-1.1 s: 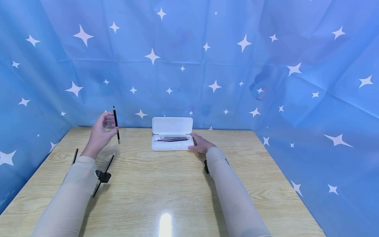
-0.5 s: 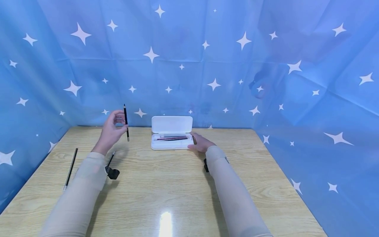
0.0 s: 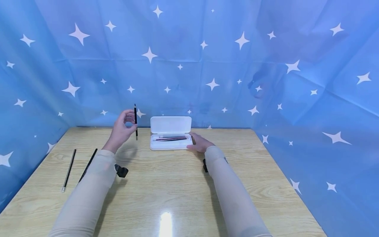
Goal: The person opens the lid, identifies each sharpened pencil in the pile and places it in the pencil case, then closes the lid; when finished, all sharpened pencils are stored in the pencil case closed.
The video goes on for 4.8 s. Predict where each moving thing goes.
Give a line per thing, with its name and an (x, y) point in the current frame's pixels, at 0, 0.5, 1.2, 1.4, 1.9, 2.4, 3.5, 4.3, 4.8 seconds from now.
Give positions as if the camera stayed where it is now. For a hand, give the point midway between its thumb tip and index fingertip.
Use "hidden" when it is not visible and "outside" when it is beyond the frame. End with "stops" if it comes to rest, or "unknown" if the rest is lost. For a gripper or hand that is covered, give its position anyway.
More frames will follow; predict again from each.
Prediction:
black sharpened pencil: (136, 122) (141, 122) (149, 121) (150, 122) (154, 123) (154, 125) (171, 138) stops
left hand: (140, 118) (145, 119) (154, 119) (155, 119) (158, 120) (159, 123) (160, 125) (159, 120) (159, 122)

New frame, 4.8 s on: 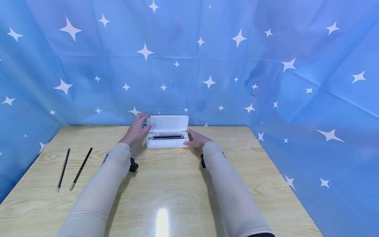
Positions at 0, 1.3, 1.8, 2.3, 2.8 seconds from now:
left hand: (155, 120) (154, 122) (155, 127) (154, 131) (155, 134)
right hand: (189, 135) (190, 121) (189, 127) (189, 133) (187, 135)

